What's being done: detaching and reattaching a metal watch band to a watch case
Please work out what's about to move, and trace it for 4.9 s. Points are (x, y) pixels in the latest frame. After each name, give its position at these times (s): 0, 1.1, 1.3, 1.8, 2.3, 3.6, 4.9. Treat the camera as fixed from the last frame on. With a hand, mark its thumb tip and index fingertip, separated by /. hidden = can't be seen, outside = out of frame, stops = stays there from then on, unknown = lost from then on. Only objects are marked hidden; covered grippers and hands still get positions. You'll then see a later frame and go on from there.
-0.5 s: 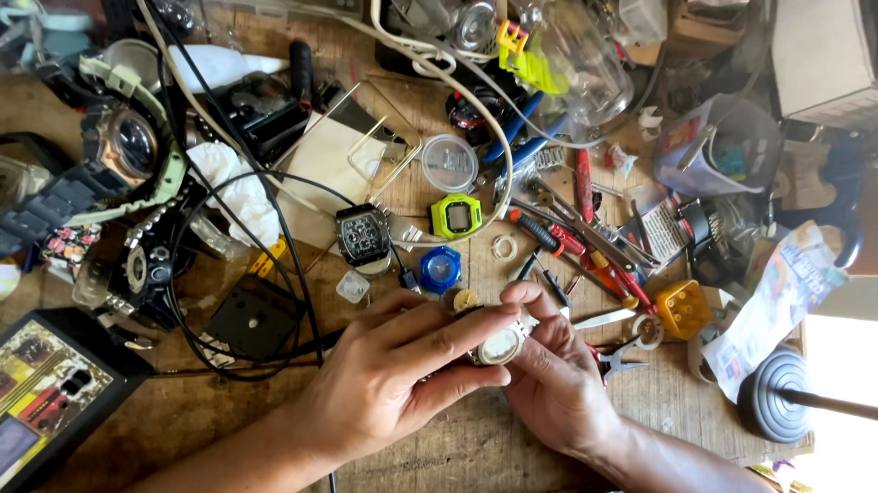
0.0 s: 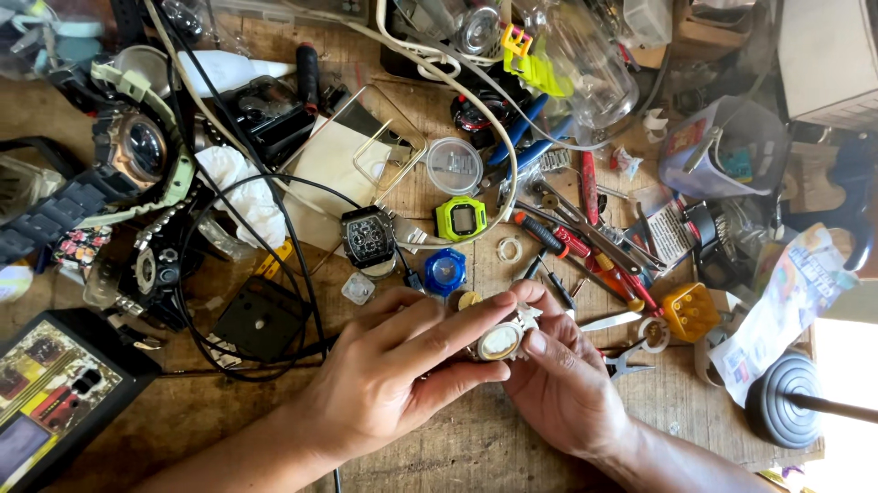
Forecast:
small white tissue wad: (528, 318) (532, 335) (532, 339) (530, 346) (531, 331) (518, 344) (535, 333)
left hand: (501, 373)/(502, 302) (502, 372)/(505, 317) (502, 377)/(503, 323) (507, 388)/(499, 326) (503, 387)/(500, 323) (494, 372)/(492, 298) (488, 366)/(462, 345)
right hand: (531, 338)/(509, 301) (518, 355)/(497, 306) (517, 363)/(495, 318) (517, 372)/(491, 309) (533, 348)/(508, 289) (522, 353)/(490, 288) (523, 353)/(525, 280)

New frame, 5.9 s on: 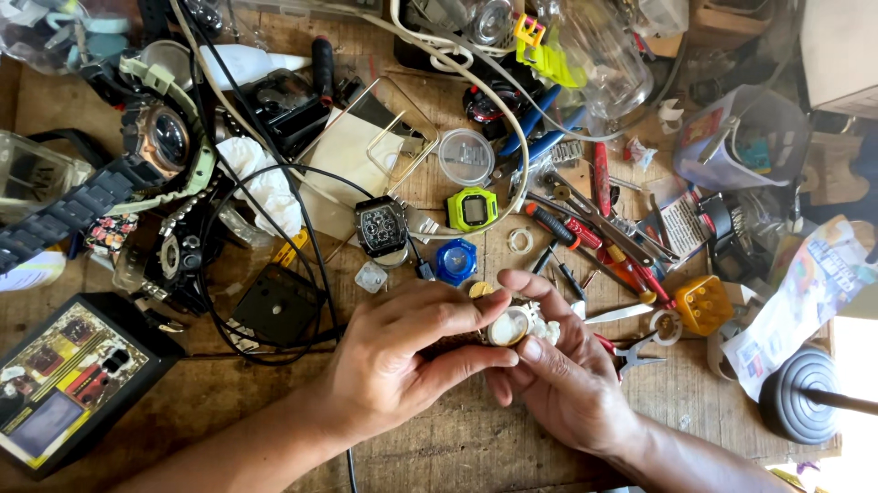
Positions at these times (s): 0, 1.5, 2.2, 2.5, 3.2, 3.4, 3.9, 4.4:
metal wristwatch with link band: (505, 327) (506, 328) (506, 326) (503, 325) (506, 328) (502, 326) (488, 312) (500, 340)
small white tissue wad: (540, 327) (542, 333) (548, 319) (542, 318) (542, 324) (540, 318) (513, 350) (533, 337)
left hand: (509, 365)/(503, 308) (506, 359)/(501, 294) (508, 359)/(505, 297) (506, 356)/(505, 295) (513, 365)/(500, 298) (509, 366)/(498, 296) (496, 348)/(482, 280) (512, 369)/(506, 307)
right hand: (528, 346)/(506, 272) (524, 355)/(501, 283) (531, 336)/(513, 285) (535, 333)/(520, 278) (538, 339)/(533, 299) (539, 344)/(525, 291) (534, 375)/(501, 256) (532, 357)/(518, 303)

